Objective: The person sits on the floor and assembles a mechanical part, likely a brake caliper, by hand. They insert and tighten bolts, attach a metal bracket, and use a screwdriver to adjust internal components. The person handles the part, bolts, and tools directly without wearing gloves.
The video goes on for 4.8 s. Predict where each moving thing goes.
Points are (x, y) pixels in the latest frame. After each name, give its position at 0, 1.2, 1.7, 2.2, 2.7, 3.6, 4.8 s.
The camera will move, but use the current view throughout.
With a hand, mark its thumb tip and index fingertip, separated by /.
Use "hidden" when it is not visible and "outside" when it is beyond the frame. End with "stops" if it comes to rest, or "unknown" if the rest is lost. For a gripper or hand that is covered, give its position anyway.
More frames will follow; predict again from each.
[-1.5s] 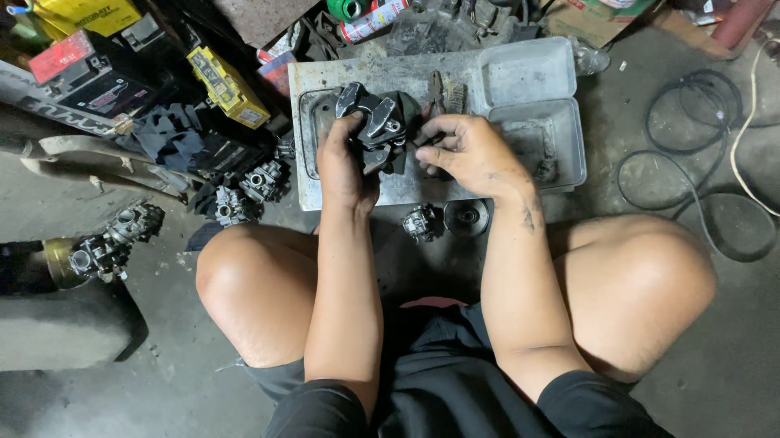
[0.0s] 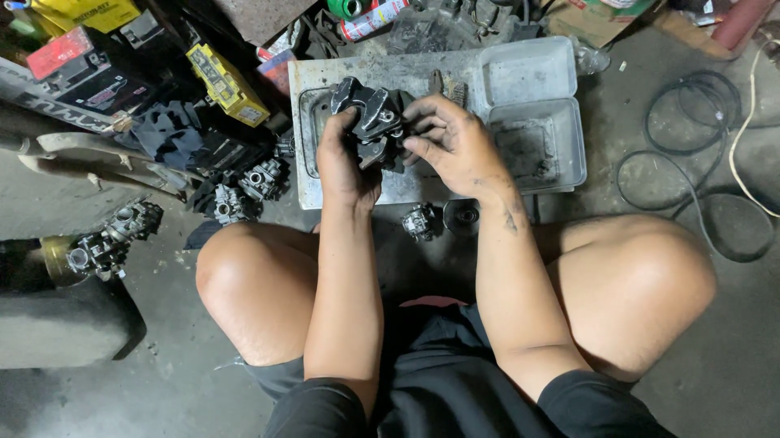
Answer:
right hand: (410, 139)/(406, 113) (405, 145)/(412, 113) (408, 138)/(410, 108) (403, 145)/(413, 109) (407, 139)/(413, 103) (420, 136)/(424, 85) (408, 140)/(414, 102)

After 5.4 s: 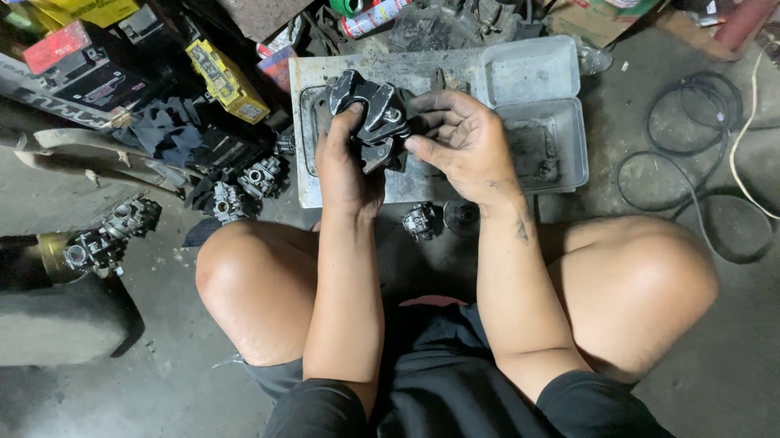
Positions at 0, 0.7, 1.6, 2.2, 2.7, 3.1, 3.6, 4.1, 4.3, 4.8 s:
left hand: (358, 103)/(353, 103) (366, 99)/(350, 96) (366, 102)/(347, 102) (369, 101)/(351, 101) (366, 100)/(351, 100) (369, 97)/(342, 93) (376, 100)/(328, 92) (378, 100)/(332, 95) (377, 98)/(337, 89) (377, 104)/(351, 95)
right hand: (407, 142)/(415, 103) (417, 132)/(420, 101) (419, 136)/(415, 107) (418, 139)/(419, 103) (415, 139)/(418, 102) (417, 139)/(419, 105) (421, 138)/(422, 107) (422, 139)/(425, 108) (422, 140)/(424, 108) (521, 126)/(530, 115)

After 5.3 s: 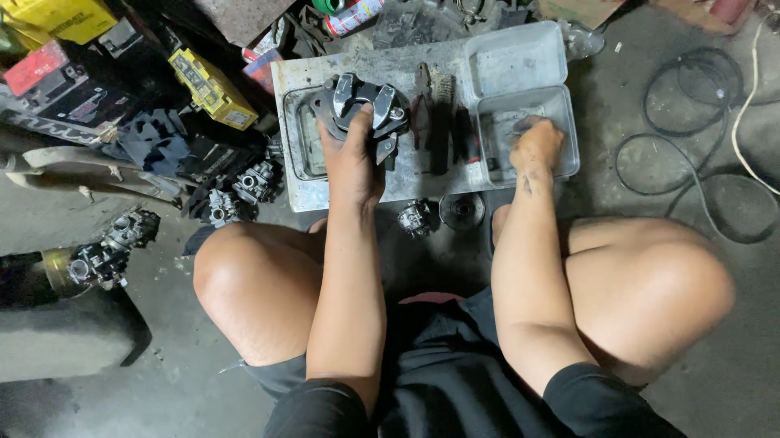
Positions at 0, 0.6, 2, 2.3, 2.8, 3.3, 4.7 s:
left hand: (370, 102)/(340, 93) (377, 105)/(349, 94) (370, 107)/(337, 96) (375, 112)/(337, 100) (374, 113)/(344, 95) (373, 104)/(323, 95) (375, 114)/(325, 85)
right hand: (521, 141)/(515, 128) (518, 137)/(524, 136) (420, 128)/(414, 115) (422, 129)/(417, 117) (420, 129)/(427, 104) (414, 123)/(410, 112) (419, 132)/(415, 124)

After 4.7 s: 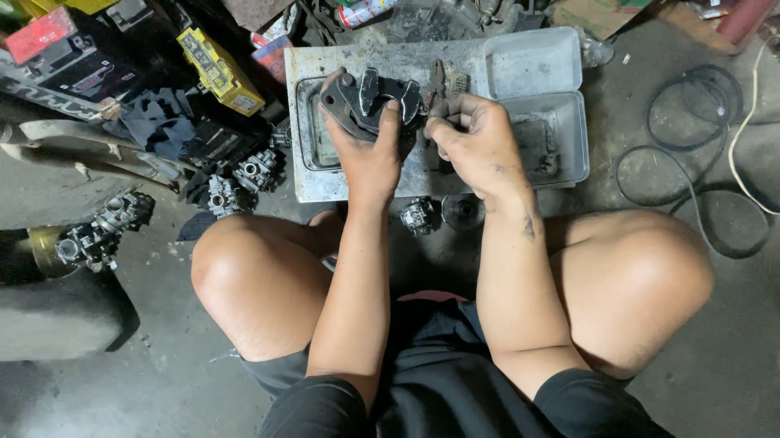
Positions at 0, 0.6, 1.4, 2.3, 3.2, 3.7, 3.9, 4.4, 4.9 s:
small metal bolt: (429, 112) (431, 108) (427, 115) (443, 126) (431, 114) (433, 115) (431, 117) hidden hidden
left hand: (391, 107)/(342, 74) (394, 109)/(343, 70) (389, 113)/(360, 90) (407, 117)/(373, 85) (394, 110)/(352, 81) (396, 114)/(354, 74) (394, 113)/(353, 81) (384, 95)/(348, 84) (363, 95)/(347, 85)
right hand: (434, 128)/(431, 121) (433, 122)/(435, 97) (428, 128)/(432, 109) (454, 129)/(451, 121) (429, 131)/(431, 93) (431, 127)/(443, 112) (432, 134)/(443, 108) (432, 140)/(436, 108) (431, 141)/(433, 109)

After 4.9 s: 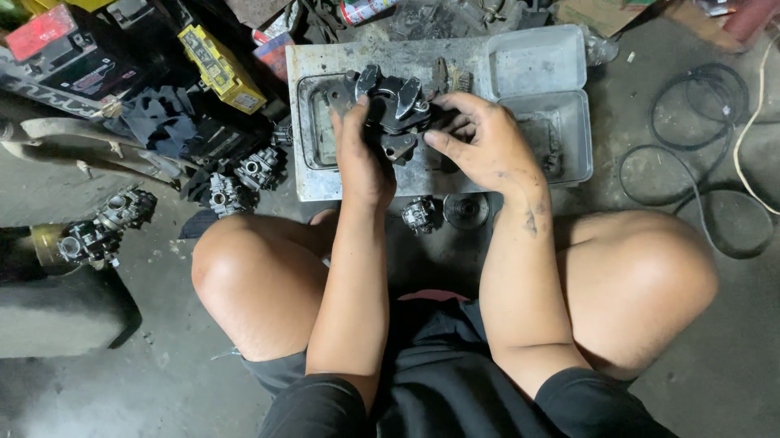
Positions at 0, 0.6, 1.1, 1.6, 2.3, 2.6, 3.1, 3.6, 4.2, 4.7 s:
black brake caliper: (390, 107) (397, 100) (397, 100) (403, 95) (402, 97) (399, 99) (400, 116) (403, 113) (409, 111) (403, 113)
left hand: (364, 94)/(348, 83) (361, 91)/(335, 103) (374, 95)/(339, 85) (335, 96)/(350, 73) (370, 102)/(364, 70) (374, 131)/(365, 74) (354, 144)/(366, 73) (360, 112)/(363, 74) (369, 110)/(368, 81) (328, 101)/(368, 78)
right hand: (432, 140)/(434, 108) (437, 132)/(440, 109) (458, 112)/(447, 95) (461, 109)/(451, 90) (449, 111)/(452, 71) (446, 112)/(445, 72) (432, 123)/(431, 85) (431, 113)/(427, 79) (455, 98)/(438, 90) (461, 96)/(445, 99)

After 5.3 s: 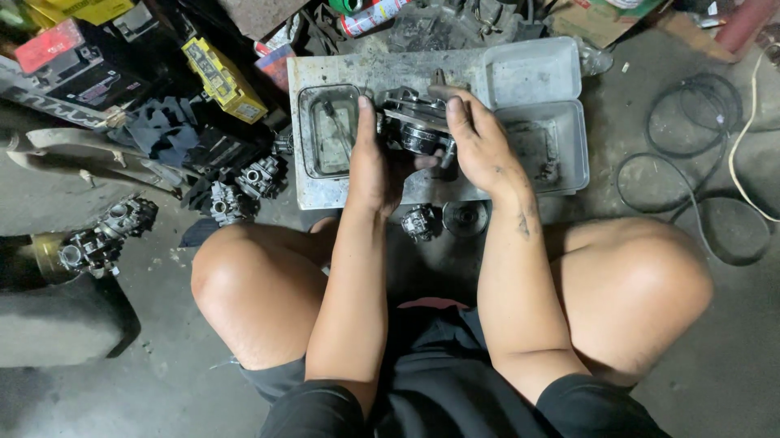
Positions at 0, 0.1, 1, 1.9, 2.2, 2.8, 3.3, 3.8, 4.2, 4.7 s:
black brake caliper: (414, 124) (416, 124) (453, 114) (538, 70) (524, 81) (511, 80) (514, 82) (515, 87) stops
left hand: (359, 91)/(379, 98) (366, 95)/(390, 99) (462, 146)/(443, 96) (463, 140)/(458, 123) (460, 140)/(455, 131) (485, 160)/(475, 154) (486, 157)/(471, 153) (480, 157)/(468, 154) (478, 157)/(468, 155) (474, 160)/(466, 156)
right hand: (448, 96)/(434, 87) (446, 89)/(436, 86) (495, 92)/(462, 107) (529, 51)/(556, 27) (514, 63)/(540, 72) (500, 68)/(529, 62) (503, 63)/(538, 62) (522, 58)/(542, 80) (525, 50)/(556, 81) (522, 53)/(552, 78)

